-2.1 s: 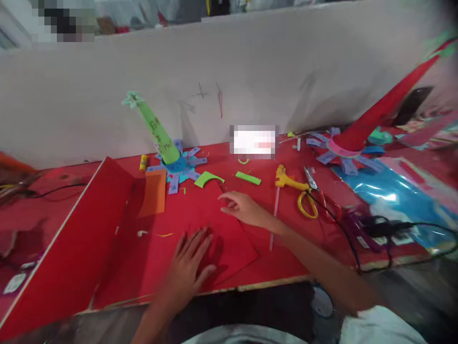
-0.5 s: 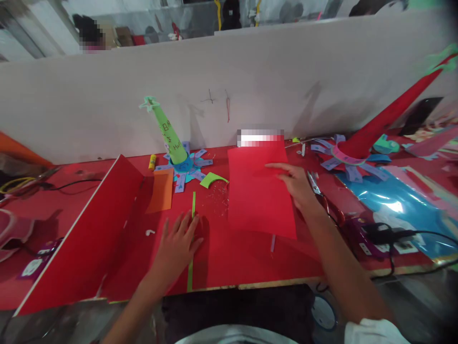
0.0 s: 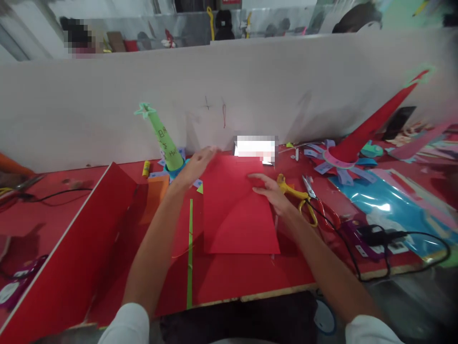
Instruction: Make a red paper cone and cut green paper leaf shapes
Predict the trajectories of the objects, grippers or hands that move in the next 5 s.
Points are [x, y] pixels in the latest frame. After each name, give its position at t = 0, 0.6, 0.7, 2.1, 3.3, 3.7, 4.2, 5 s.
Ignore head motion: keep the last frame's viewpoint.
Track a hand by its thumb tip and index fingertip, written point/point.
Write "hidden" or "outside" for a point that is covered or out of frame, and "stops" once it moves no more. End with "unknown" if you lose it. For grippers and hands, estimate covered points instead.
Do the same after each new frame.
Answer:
red paper sheet: [239, 204] [235, 216] [236, 217] [230, 222] [222, 217] [231, 227] [238, 222] [234, 225]
left hand: [216, 148]/[222, 154] [218, 171]/[221, 160] [218, 172]/[221, 164] [220, 183]/[217, 185] [211, 170]/[219, 164] [213, 192]/[219, 186] [212, 175]/[217, 182] [218, 187]/[224, 191]
right hand: [251, 190]/[247, 177] [253, 184]/[252, 181] [253, 183]/[253, 183] [247, 182]/[249, 180] [246, 188]/[246, 184] [251, 184]/[260, 188] [253, 183]/[258, 186] [248, 188]/[253, 192]

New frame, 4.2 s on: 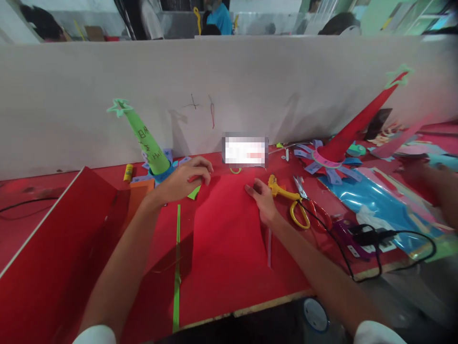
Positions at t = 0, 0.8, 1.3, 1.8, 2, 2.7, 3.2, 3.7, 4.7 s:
red paper sheet: [229, 229] [225, 233] [227, 237] [233, 242] [234, 237] [232, 231] [232, 222] [226, 241] [227, 243]
left hand: [199, 179]/[205, 186] [206, 192]/[213, 196] [217, 184]/[218, 185] [228, 182]/[223, 184] [224, 174]/[218, 177] [217, 173]/[211, 175] [212, 165]/[207, 168] [219, 180]/[216, 183] [218, 184]/[215, 186]
right hand: [244, 186]/[249, 189] [239, 191]/[244, 195] [238, 195]/[237, 192] [238, 200]/[231, 190] [237, 194]/[233, 185] [239, 192]/[245, 194] [235, 195]/[236, 182] [241, 201]/[227, 187] [241, 204]/[222, 190]

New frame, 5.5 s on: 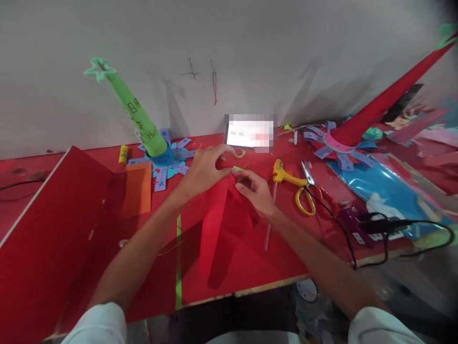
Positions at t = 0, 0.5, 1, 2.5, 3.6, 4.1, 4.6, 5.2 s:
red paper sheet: [226, 226] [213, 237] [218, 243] [227, 221] [232, 201] [230, 200] [231, 203] [235, 210]
left hand: [235, 170]/[236, 158] [240, 174]/[232, 165] [247, 174]/[235, 170] [224, 163]/[225, 153] [215, 151]/[219, 138] [211, 147]/[212, 123] [212, 150]/[213, 128] [219, 151]/[220, 132]
right hand: [235, 183]/[234, 176] [239, 183]/[237, 180] [238, 183]/[241, 185] [226, 165]/[231, 171] [228, 151]/[234, 160] [226, 149]/[232, 160] [218, 160]/[223, 167] [209, 172]/[214, 174]

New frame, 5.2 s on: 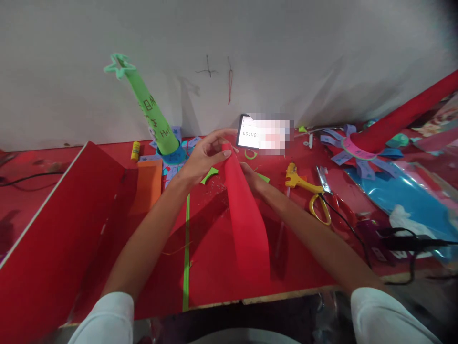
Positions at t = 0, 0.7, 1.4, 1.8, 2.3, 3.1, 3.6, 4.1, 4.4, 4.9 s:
red paper sheet: [247, 215] [249, 206] [260, 211] [256, 204] [254, 201] [255, 197] [256, 196] [259, 195] [256, 207] [246, 201]
left hand: [234, 153]/[236, 133] [230, 149]/[225, 139] [224, 165]/[226, 148] [225, 164]/[226, 147] [226, 164]/[230, 143] [227, 161]/[230, 140] [225, 161]/[229, 140] [228, 158]/[230, 138] [229, 151]/[227, 134] [220, 147]/[219, 136]
right hand: [222, 174]/[226, 175] [223, 170]/[223, 154] [228, 174]/[221, 146] [225, 162]/[231, 161] [227, 161]/[235, 164] [233, 159]/[240, 160] [234, 161]/[240, 161] [236, 163]/[241, 163] [228, 169]/[234, 165] [222, 168]/[219, 164]

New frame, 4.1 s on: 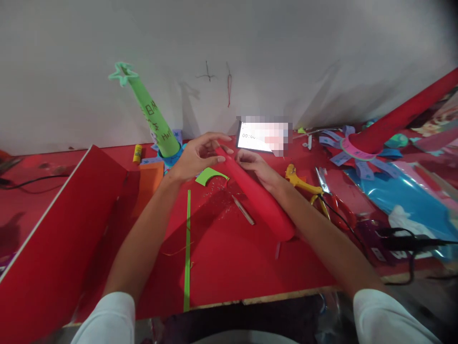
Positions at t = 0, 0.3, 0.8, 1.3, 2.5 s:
red paper sheet: [258, 196] [255, 208] [245, 201] [258, 205] [248, 173]
left hand: [227, 160]/[229, 141] [228, 153]/[226, 136] [219, 149]/[219, 139] [218, 169]/[223, 140] [201, 156]/[193, 145]
right hand: [235, 165]/[241, 164] [228, 170]/[234, 166] [222, 170]/[219, 166] [230, 168]/[225, 170] [281, 167]/[284, 178]

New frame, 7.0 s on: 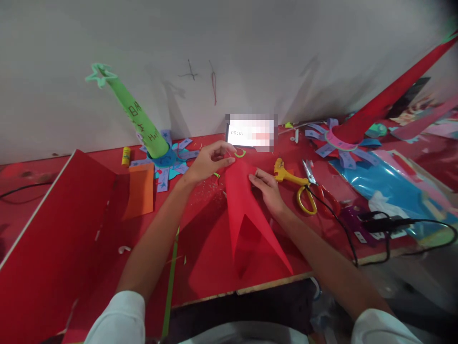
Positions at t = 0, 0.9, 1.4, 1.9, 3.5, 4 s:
red paper sheet: [249, 215] [246, 221] [248, 225] [263, 231] [224, 181] [241, 198]
left hand: [238, 161]/[234, 154] [241, 162]/[239, 155] [227, 145]/[226, 146] [242, 158]/[260, 173] [182, 129]/[191, 141] [216, 141]/[216, 155]
right hand: [249, 175]/[250, 183] [242, 178]/[236, 177] [234, 194]/[229, 184] [253, 184]/[238, 185] [234, 211]/[236, 194] unknown

